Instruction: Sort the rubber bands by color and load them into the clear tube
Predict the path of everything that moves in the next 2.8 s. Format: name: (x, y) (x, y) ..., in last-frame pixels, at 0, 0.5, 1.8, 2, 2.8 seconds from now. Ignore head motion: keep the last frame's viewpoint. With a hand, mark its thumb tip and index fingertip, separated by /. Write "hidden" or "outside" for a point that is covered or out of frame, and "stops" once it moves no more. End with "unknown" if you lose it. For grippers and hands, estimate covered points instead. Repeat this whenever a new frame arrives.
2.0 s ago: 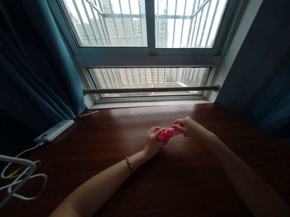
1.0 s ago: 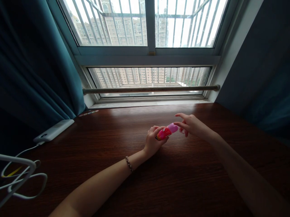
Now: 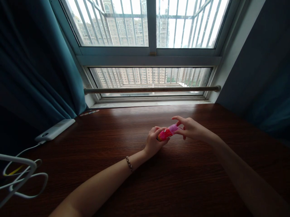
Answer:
clear plastic tube: (165, 134) (165, 134) (167, 127) (166, 126) (189, 120)
pink cap with loop: (174, 129) (173, 129) (171, 117) (170, 117) (192, 112)
bunch of red rubber bands: (169, 133) (168, 133) (169, 123) (168, 122) (190, 118)
bunch of pink rubber bands: (163, 136) (163, 135) (166, 128) (166, 126) (188, 121)
bunch of yellow rubber bands: hidden hidden (164, 132) (165, 131) (187, 124)
right hand: (175, 131)/(171, 120) (173, 133)/(172, 128) (169, 127)/(173, 114) (167, 128)/(172, 114) (187, 121)/(194, 108)

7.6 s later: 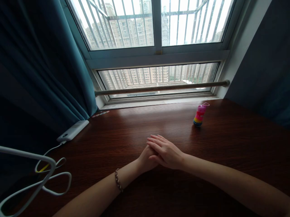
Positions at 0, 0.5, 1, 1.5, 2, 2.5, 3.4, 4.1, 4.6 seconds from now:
clear plastic tube: (199, 117) (199, 117) (199, 117) (199, 117) (198, 116) (168, 134) (168, 138) (164, 135) (161, 131)
pink cap with loop: (202, 108) (202, 108) (202, 108) (202, 108) (200, 109) (178, 125) (179, 130) (177, 128) (174, 127)
bunch of red rubber bands: (200, 114) (200, 114) (200, 114) (200, 114) (200, 115) (173, 131) (175, 134) (172, 131) (168, 128)
bunch of pink rubber bands: (198, 118) (198, 118) (198, 118) (190, 122) (181, 127) (169, 132) (170, 137) (167, 134) (163, 130)
bunch of yellow rubber bands: (198, 121) (198, 121) (198, 121) (189, 125) (178, 130) (165, 137) (166, 140) (162, 136) (157, 132)
left hand: (163, 151)/(166, 148) (162, 148)/(164, 139) (161, 149)/(163, 148) (155, 138)/(151, 149) (158, 142)/(156, 149) (161, 146)/(159, 136) (164, 151)/(161, 140) (159, 142)/(158, 137) (152, 133)/(155, 134)
right hand: (151, 159)/(147, 143) (165, 147)/(160, 138) (177, 128)/(183, 136) (195, 115)/(205, 112) (195, 115)/(202, 114) (171, 135)/(171, 130) (178, 124)/(174, 127) (176, 125)/(173, 123) (174, 131)/(173, 120)

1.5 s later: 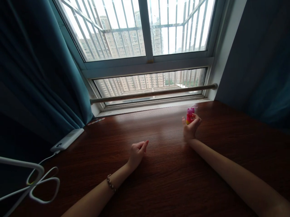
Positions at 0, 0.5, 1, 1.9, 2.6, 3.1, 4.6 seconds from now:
clear plastic tube: (190, 119) (188, 118) (159, 137) (159, 141) (156, 138) (153, 135) (150, 140)
pink cap with loop: (191, 111) (189, 111) (167, 128) (169, 133) (167, 131) (165, 130) (164, 136)
bunch of red rubber bands: (190, 117) (190, 117) (163, 133) (165, 136) (163, 134) (160, 132) (157, 138)
bunch of pink rubber bands: (181, 124) (171, 129) (160, 135) (161, 140) (158, 137) (155, 134) (150, 140)
bunch of yellow rubber bands: (180, 127) (169, 133) (156, 140) (157, 143) (153, 140) (150, 136) (145, 142)
left hand: (147, 142)/(144, 153) (150, 145)/(149, 152) (153, 149)/(151, 139) (155, 154)/(152, 144) (150, 146)/(150, 140) (145, 137)/(148, 138) (138, 135)/(142, 147)
right hand: (184, 118)/(193, 115) (185, 118)/(191, 116) (161, 138)/(162, 133) (167, 127)/(164, 130) (166, 128)/(164, 127) (164, 134)/(164, 124) (160, 141)/(157, 133)

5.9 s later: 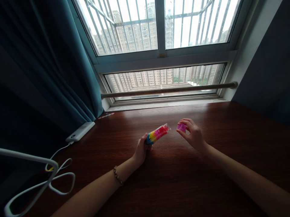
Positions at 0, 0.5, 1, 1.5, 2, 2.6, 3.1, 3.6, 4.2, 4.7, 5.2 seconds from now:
clear plastic tube: (157, 134) (158, 134) (157, 133) (136, 129) (128, 127) (124, 130) (124, 130) (123, 131) (123, 131) (125, 131) (126, 131)
pink cap with loop: (182, 127) (181, 130) (175, 138) stops
bunch of red rubber bands: (164, 129) (165, 130) (163, 131) (138, 133) (129, 130) (123, 134) (128, 135) (131, 136) (132, 142) (129, 143) (129, 143)
bunch of pink rubber bands: (158, 133) (160, 134) (157, 133) (138, 130) (130, 128) (126, 132) (127, 133) (126, 134) (126, 134) (127, 134) (129, 134)
bunch of yellow rubber bands: (153, 137) (154, 137) (152, 135) (133, 130) (125, 126) (123, 128) (123, 130) (123, 130) (122, 129) (123, 130) (125, 130)
left hand: (146, 134)/(151, 141) (148, 134)/(153, 140) (146, 134)/(149, 138) (128, 128)/(130, 130) (128, 128)/(130, 126) (122, 128)/(127, 129) (122, 129)/(124, 128) stops
right hand: (179, 130)/(180, 124) (179, 132)/(180, 124) (176, 140)/(174, 128) (143, 130)/(143, 128) (136, 133)/(136, 128) (132, 136)/(130, 136) (133, 135)/(133, 136) (131, 138)/(133, 138) (137, 134)/(137, 139) (131, 140)/(130, 132) (131, 140)/(129, 137)

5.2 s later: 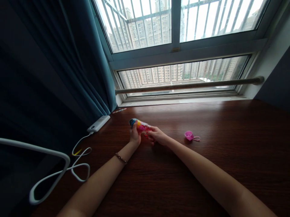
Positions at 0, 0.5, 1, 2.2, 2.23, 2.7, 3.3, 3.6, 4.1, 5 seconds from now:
clear plastic tube: (140, 125) (139, 125) (139, 124) (135, 124) (136, 124) (137, 122) (137, 122) (137, 122) (133, 123) (141, 123)
bunch of pink rubber bands: (142, 128) (144, 127) (146, 127) (143, 128) (143, 128) (144, 125) (143, 127) (143, 128) (148, 132) (147, 128)
bunch of yellow rubber bands: (139, 124) (139, 124) (140, 124) (135, 123) (135, 123) (137, 122) (136, 121) (136, 121) (132, 122) (141, 122)
left hand: (137, 122)/(139, 123) (136, 122)/(138, 122) (137, 122)/(137, 122) (130, 122)/(136, 120) (130, 122)/(136, 120) (141, 124)/(144, 122) (136, 122)/(142, 123) (137, 123)/(140, 122) (134, 122)/(135, 120) (140, 123)/(148, 124)
right hand: (146, 133)/(143, 130) (146, 131)/(145, 130) (148, 129)/(147, 128) (147, 132)/(145, 126) (147, 133)/(145, 125) (146, 136)/(143, 125) (145, 134)/(142, 130) (147, 129)/(145, 130) (149, 127)/(148, 127) (144, 135)/(144, 130)

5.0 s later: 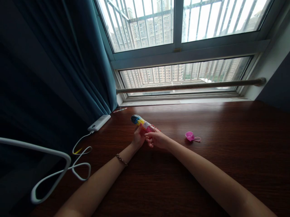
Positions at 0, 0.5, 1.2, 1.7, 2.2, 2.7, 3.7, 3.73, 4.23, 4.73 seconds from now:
clear plastic tube: (141, 123) (139, 123) (135, 122) (142, 123) (139, 123) (135, 123) (135, 122) (135, 122) (141, 122) (139, 122)
bunch of pink rubber bands: (149, 128) (147, 127) (152, 131) (151, 135) stops
bunch of yellow rubber bands: (141, 122) (140, 123) (138, 124) (142, 124) (143, 127) (146, 128) (149, 130) (149, 130) (147, 132) (146, 128)
right hand: (145, 135)/(144, 130) (147, 128)/(144, 129) (147, 132)/(147, 128) (144, 140)/(143, 127) (147, 135)/(144, 129) (150, 133)/(148, 131) (153, 131)/(148, 126) (152, 131)/(148, 125) (144, 139)/(143, 129) (147, 132)/(144, 127)

